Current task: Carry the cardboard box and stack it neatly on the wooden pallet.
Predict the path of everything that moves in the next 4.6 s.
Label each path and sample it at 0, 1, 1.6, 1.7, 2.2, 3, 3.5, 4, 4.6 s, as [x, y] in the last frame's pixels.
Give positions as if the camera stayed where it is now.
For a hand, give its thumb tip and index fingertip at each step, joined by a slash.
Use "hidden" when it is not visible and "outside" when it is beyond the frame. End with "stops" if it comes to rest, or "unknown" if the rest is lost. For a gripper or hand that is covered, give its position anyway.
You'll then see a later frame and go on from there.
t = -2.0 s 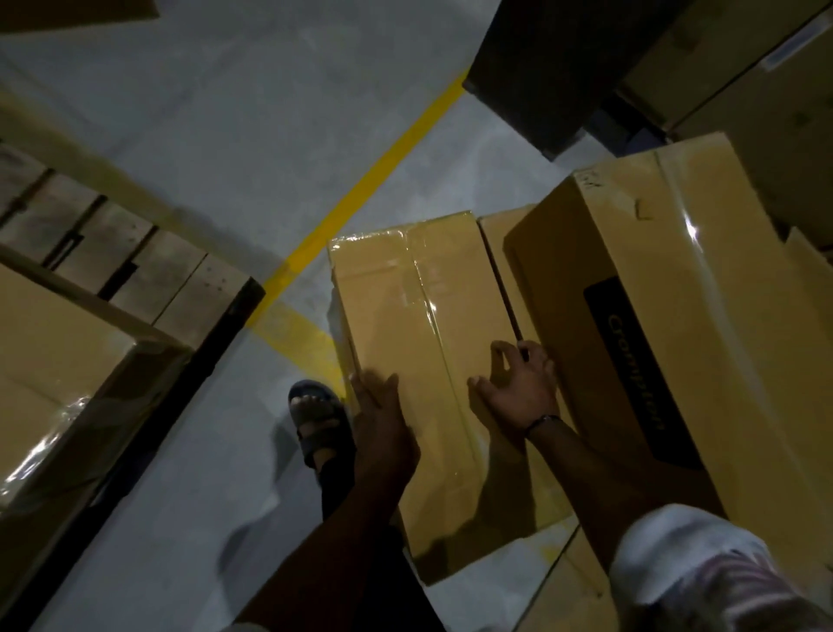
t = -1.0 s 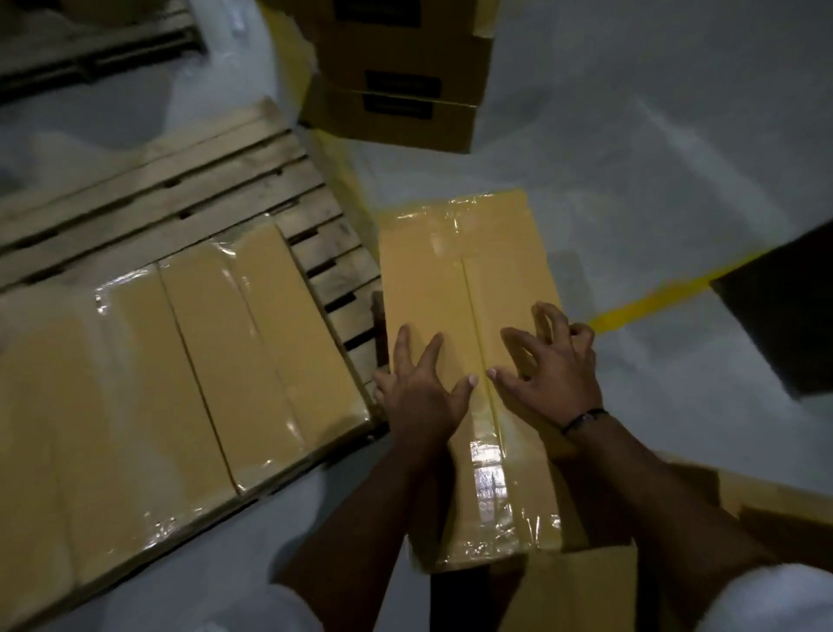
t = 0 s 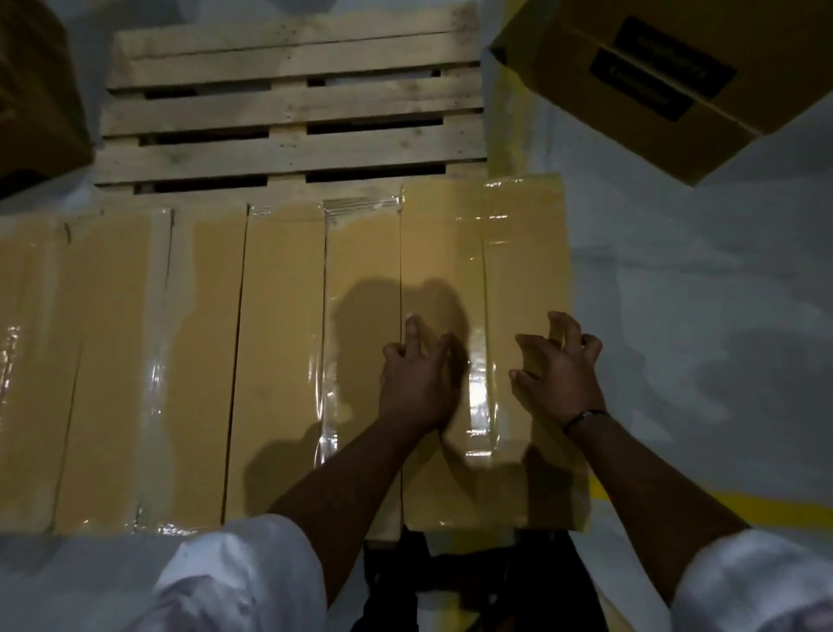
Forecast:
cardboard box with yellowish tape: [488, 352] [469, 352] [473, 349] [470, 349] [471, 353] [469, 351] [470, 356] [471, 370] [486, 347]
left hand: [460, 391]/[448, 331] [452, 410]/[426, 341] [411, 532]/[410, 432] [400, 564]/[407, 456] [377, 547]/[401, 474] [390, 481]/[379, 455] [383, 480]/[379, 463] [404, 538]/[395, 485] [538, 394]/[520, 364]
right hand: [516, 377]/[524, 340] [529, 365]/[562, 311] [484, 456]/[518, 397] [475, 492]/[512, 426] [484, 548]/[504, 464] [497, 544]/[516, 459] [513, 551]/[511, 480] [494, 556]/[506, 482] [578, 398]/[583, 351]

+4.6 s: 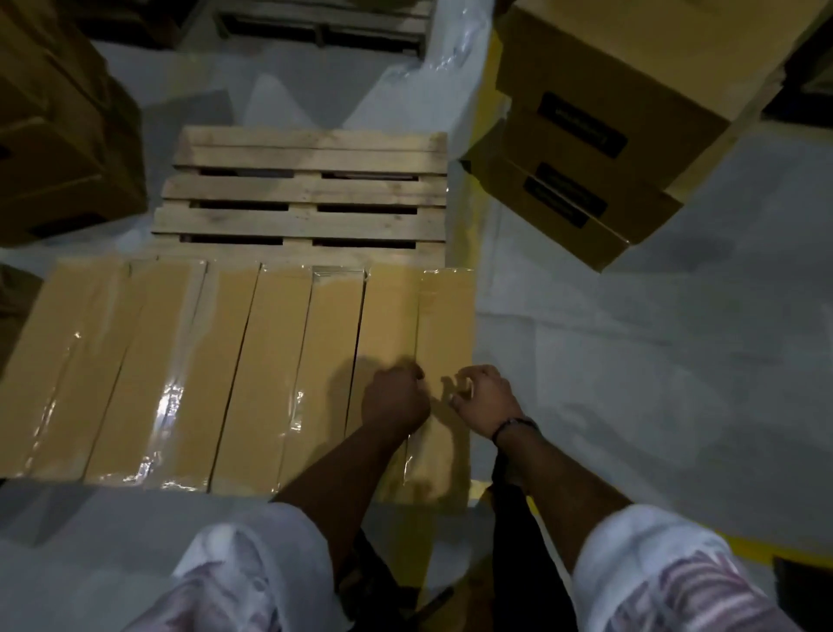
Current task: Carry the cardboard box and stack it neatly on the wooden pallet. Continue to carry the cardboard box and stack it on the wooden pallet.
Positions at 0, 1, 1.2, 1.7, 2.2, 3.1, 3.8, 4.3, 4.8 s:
cardboard box with dark spot: [625, 91] [625, 91] [625, 91] [625, 91] [625, 91] [658, 12] [621, 76] [616, 58] outside
left hand: [427, 387]/[423, 373] [459, 381]/[428, 372] [475, 360]/[436, 347] [592, 242]/[538, 211] [734, 85]/[672, 60] outside [677, 9]/[626, 25] outside/[594, 12] outside
right hand: [451, 393]/[463, 370] [455, 342]/[448, 315] [467, 328]/[456, 300] [607, 208]/[580, 165] [742, 70]/[723, 32] outside outside outside outside

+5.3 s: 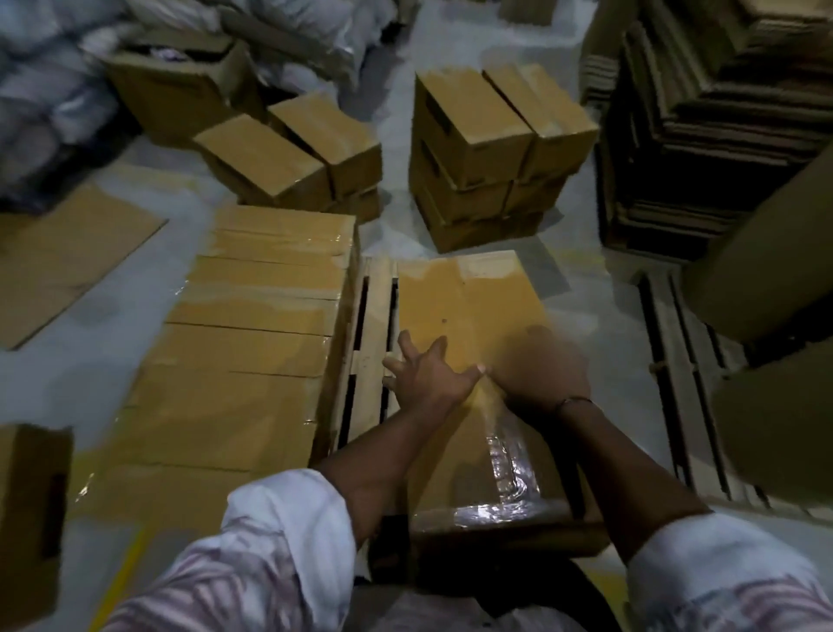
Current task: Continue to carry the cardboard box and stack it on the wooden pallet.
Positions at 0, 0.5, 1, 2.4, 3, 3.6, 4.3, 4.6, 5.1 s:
cardboard box with dark spot: [482, 391] [481, 361] [504, 411] [484, 459] [427, 473] [427, 477] stops
left hand: [486, 366]/[443, 342] [492, 328]/[445, 329] [524, 387]/[479, 422] [499, 446]/[466, 485] [503, 485]/[461, 499] [533, 504]/[492, 510] [529, 507]/[493, 506] [518, 501]/[469, 526] [512, 498]/[467, 518]
right hand: [488, 367]/[510, 343] [492, 331]/[491, 307] [522, 389]/[494, 364] [493, 446]/[464, 430] [493, 467]/[454, 456] [528, 472]/[483, 450] [526, 473]/[483, 451] [526, 472]/[474, 448] [525, 471]/[474, 447]

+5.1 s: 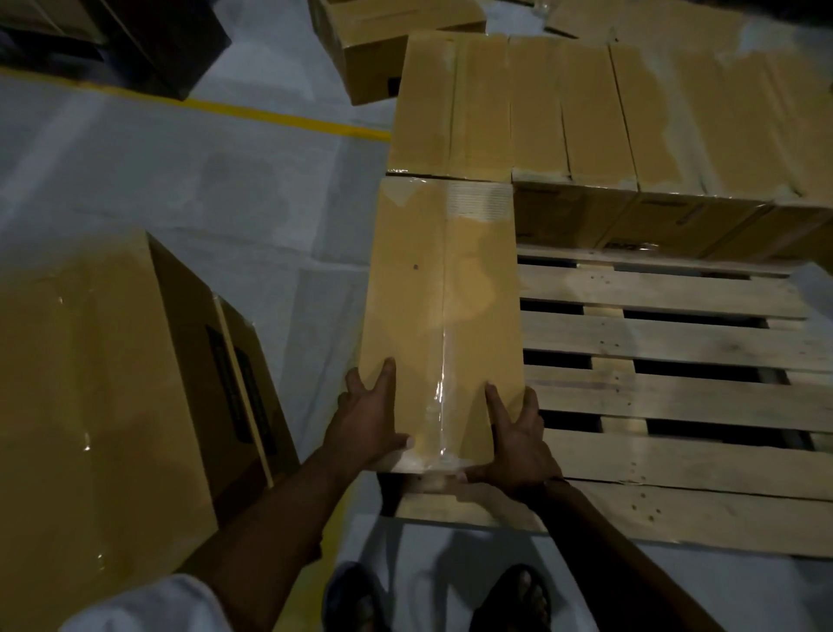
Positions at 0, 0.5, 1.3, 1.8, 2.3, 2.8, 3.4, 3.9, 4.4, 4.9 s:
cardboard box with wide glossy tape: [98, 424] [98, 424] [98, 424] [98, 424] [100, 417] [111, 412] [174, 380] [183, 302] [499, 212] [706, 319]
left hand: [414, 441]/[388, 352] [408, 441]/[396, 350] [318, 431]/[304, 387] [90, 549]/[57, 515] [80, 552]/[16, 512] [92, 510]/[30, 477] [129, 478]/[70, 420] [117, 396]/[30, 309] [512, 292]/[437, 187] [754, 379]/[669, 295]
right hand: [457, 475]/[495, 374] [451, 464]/[489, 369] [383, 440]/[400, 402] [173, 506]/[194, 457] [190, 499]/[154, 464] [200, 487]/[163, 458] [178, 462]/[213, 383] [169, 378]/[224, 279] [551, 289]/[592, 217] [771, 382]/[781, 326]

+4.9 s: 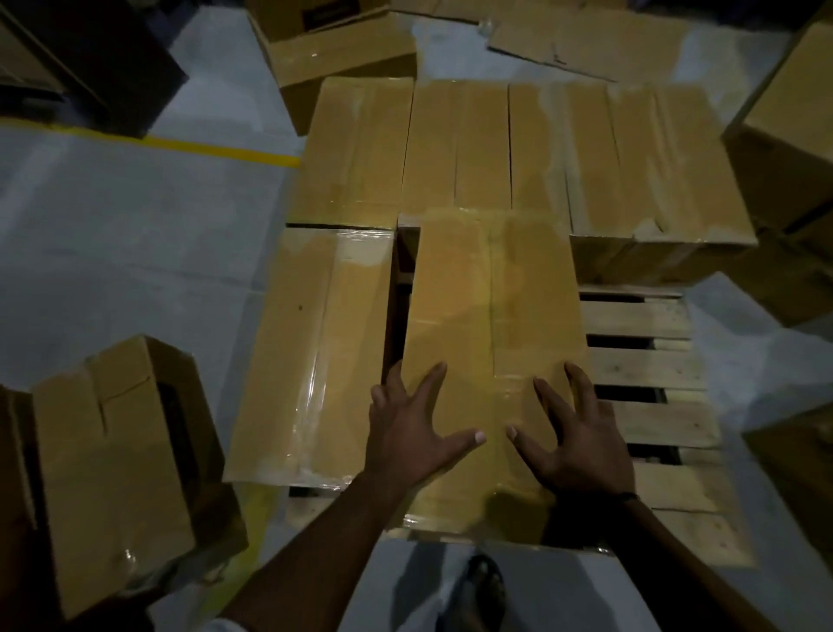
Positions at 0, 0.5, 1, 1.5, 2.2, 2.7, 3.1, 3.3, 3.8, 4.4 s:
cardboard box with wide glossy tape: [492, 371] [462, 380] [452, 390] [449, 401] [449, 386] [452, 383] [455, 384] [456, 372] [453, 367] [447, 366]
left hand: [483, 433]/[440, 359] [452, 448]/[418, 382] [404, 521]/[407, 432] [384, 528]/[401, 451] [395, 507]/[399, 432] [431, 453]/[391, 400] [428, 439]/[388, 414] [421, 437]/[387, 406] [431, 447]/[408, 431] [379, 492]/[386, 418]
right hand: [510, 432]/[540, 381] [482, 433]/[498, 393] [466, 474]/[478, 415] [476, 539]/[480, 465] [470, 512]/[508, 427] [474, 513]/[515, 437] [478, 518]/[516, 443] [477, 509]/[516, 438] [476, 497]/[508, 426] [483, 489]/[502, 419]

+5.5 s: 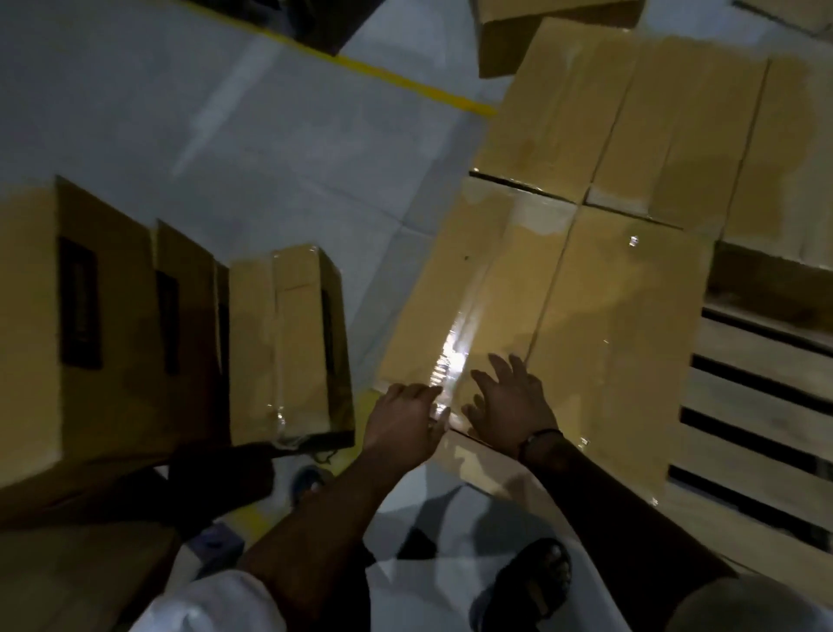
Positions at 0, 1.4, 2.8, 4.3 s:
cardboard box with clear tape: [65, 332] outside [776, 415] [822, 458]
left hand: [439, 414]/[433, 384] outside [760, 411]/[702, 331] [742, 473]/[737, 409]
right hand: [459, 401]/[466, 369] outside/[21, 289] [774, 401]/[793, 368] [791, 466]/[805, 424]

